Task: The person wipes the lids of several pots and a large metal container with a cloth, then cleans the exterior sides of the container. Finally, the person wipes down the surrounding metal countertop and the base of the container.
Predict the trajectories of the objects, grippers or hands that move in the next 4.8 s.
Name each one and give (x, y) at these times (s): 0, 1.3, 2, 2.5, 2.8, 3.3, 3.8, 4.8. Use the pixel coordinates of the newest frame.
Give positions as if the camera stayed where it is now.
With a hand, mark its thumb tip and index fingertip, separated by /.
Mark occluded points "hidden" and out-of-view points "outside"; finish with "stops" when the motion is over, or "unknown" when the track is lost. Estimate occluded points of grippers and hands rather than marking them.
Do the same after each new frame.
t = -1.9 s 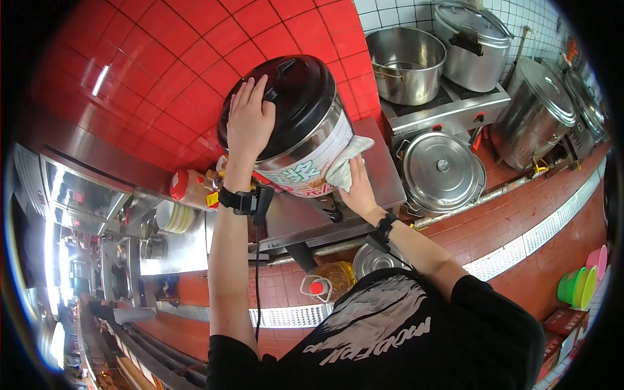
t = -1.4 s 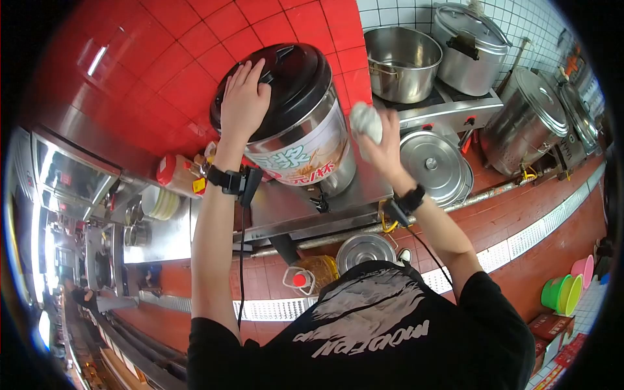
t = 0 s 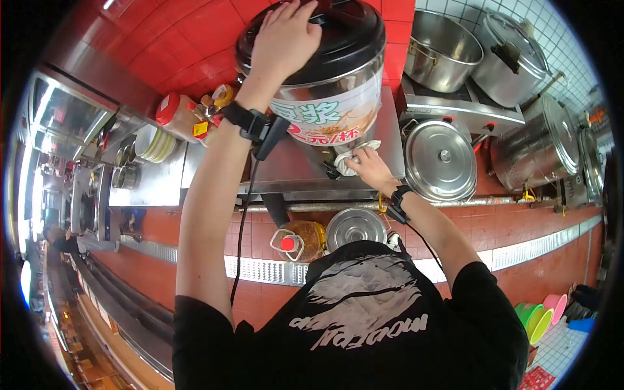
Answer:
large steel drink dispenser with black lid: (320, 83) (341, 84) (314, 86) (308, 81) (310, 80) (306, 73) (300, 77) (288, 99)
white cleaning cloth: (352, 159) (373, 155) (407, 70) (380, 87) (380, 104) (366, 148) (389, 63) (373, 16)
left hand: (308, 23)/outside (304, 18)/(310, 3) (248, 29)/(249, 37) (236, 39)/(242, 38) (243, 38)/(241, 36) (236, 26)/(243, 18) (218, 47)/(225, 46) (234, 30)/(232, 42)
right hand: (361, 167)/(348, 159) (370, 157)/(380, 151) (403, 80)/(411, 66) (379, 74)/(381, 70) (380, 93)/(383, 91) (364, 144)/(374, 136) (388, 71)/(391, 60) (368, 37)/(377, 10)

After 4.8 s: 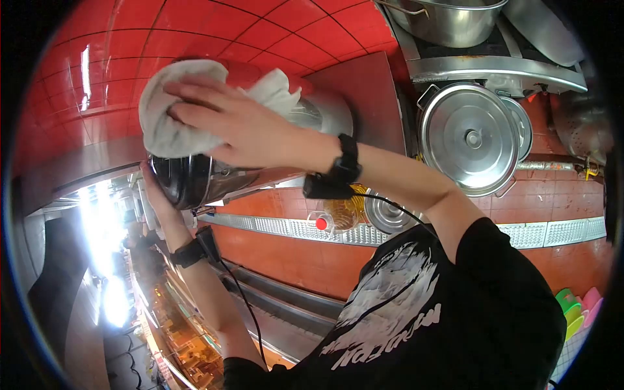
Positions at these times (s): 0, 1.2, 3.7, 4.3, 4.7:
large steel drink dispenser with black lid: (239, 151) (238, 132) hidden (278, 88) (255, 106)
white cleaning cloth: (195, 105) (305, 74) hidden (372, 139) (320, 90)
right hand: (210, 141)/(187, 99) (301, 75)/(303, 61) unknown

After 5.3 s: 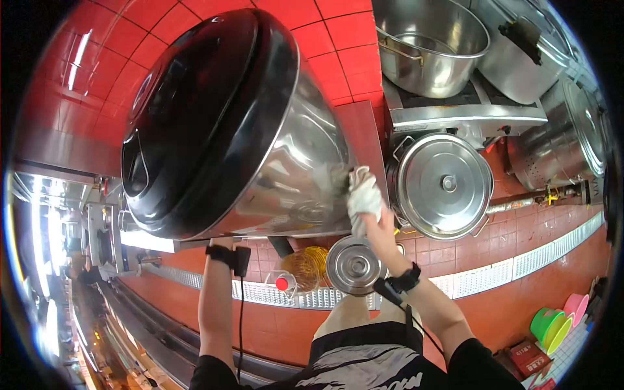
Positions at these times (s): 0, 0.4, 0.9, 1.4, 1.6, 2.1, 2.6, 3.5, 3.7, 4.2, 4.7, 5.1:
large steel drink dispenser with black lid: (244, 136) (247, 123) (235, 177) stops
white cleaning cloth: (364, 197) (356, 215) (339, 156) (368, 186) (367, 157) (350, 201) (232, 150) (306, 124) (267, 84) (347, 176) (288, 195) (346, 204)
left hand: (212, 203)/(225, 192) (170, 183)/(177, 170) (137, 177)/(136, 138) (144, 119)/(144, 80) (139, 134)/(145, 87) (118, 189)/(113, 139) (116, 196)/(118, 138) (106, 173)/(111, 139) (96, 173)/(103, 141) (99, 175)/(102, 148) (98, 172)/(101, 141) (92, 195)/(93, 169)
right hand: (362, 210)/(358, 193) (346, 237)/(356, 210) (319, 183)/(342, 144) (369, 179)/(375, 171) (366, 149)/(366, 146) (342, 211)/(347, 196) (230, 211)/(236, 138) (273, 163)/(282, 93) (265, 82)/(248, 47) (348, 165)/(345, 154) (278, 245)/(264, 217) (346, 201)/(353, 183)

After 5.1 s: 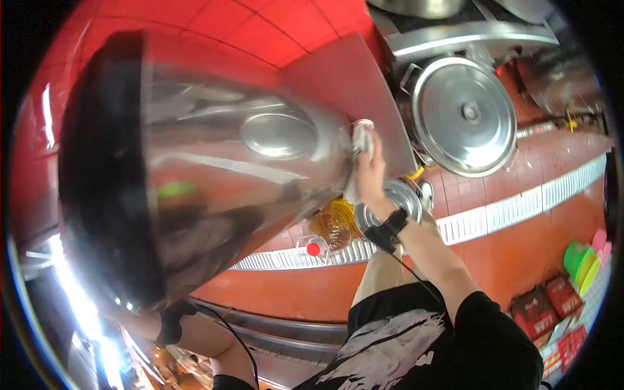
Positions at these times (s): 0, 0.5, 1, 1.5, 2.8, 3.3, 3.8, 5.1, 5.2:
white cleaning cloth: (360, 156) (196, 24) (43, 222) (66, 238) hidden (75, 159) (90, 105) (50, 299) (77, 318)
left hand: (71, 265)/(67, 232) (80, 251)/(55, 207) (61, 257)/(53, 218) (59, 259)/(64, 222) (63, 241)/(62, 210) (79, 218)/(80, 196) (72, 228)/(76, 205) stops
right hand: (360, 153)/(363, 130) (187, 20)/(152, 19) (90, 256)/(52, 259) (53, 235)/(46, 231) unknown

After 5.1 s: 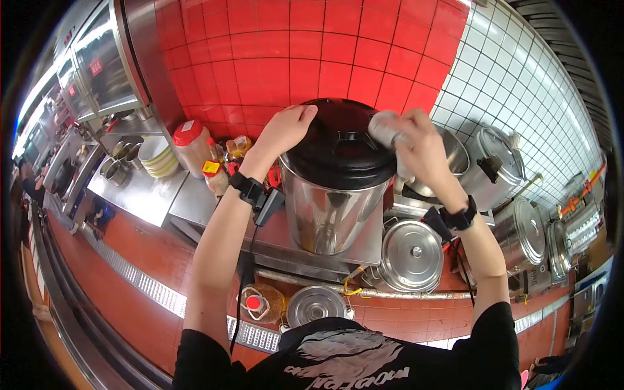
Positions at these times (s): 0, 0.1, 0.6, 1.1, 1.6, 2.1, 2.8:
white cleaning cloth: (389, 135) (375, 144) (406, 145) (365, 133) (384, 160) (384, 150) (335, 155)
left hand: (312, 109)/(308, 110) (314, 113)/(310, 111) (323, 149)/(332, 133) (312, 119)/(314, 112) (311, 116)/(311, 111) (306, 122)/(305, 119) (294, 123)/(295, 118)
right hand: (402, 138)/(389, 122) (393, 152)/(374, 144) (409, 126)/(397, 111) (386, 146)/(366, 139) (396, 151)/(375, 137) (395, 146)/(376, 134) (340, 145)/(314, 140)

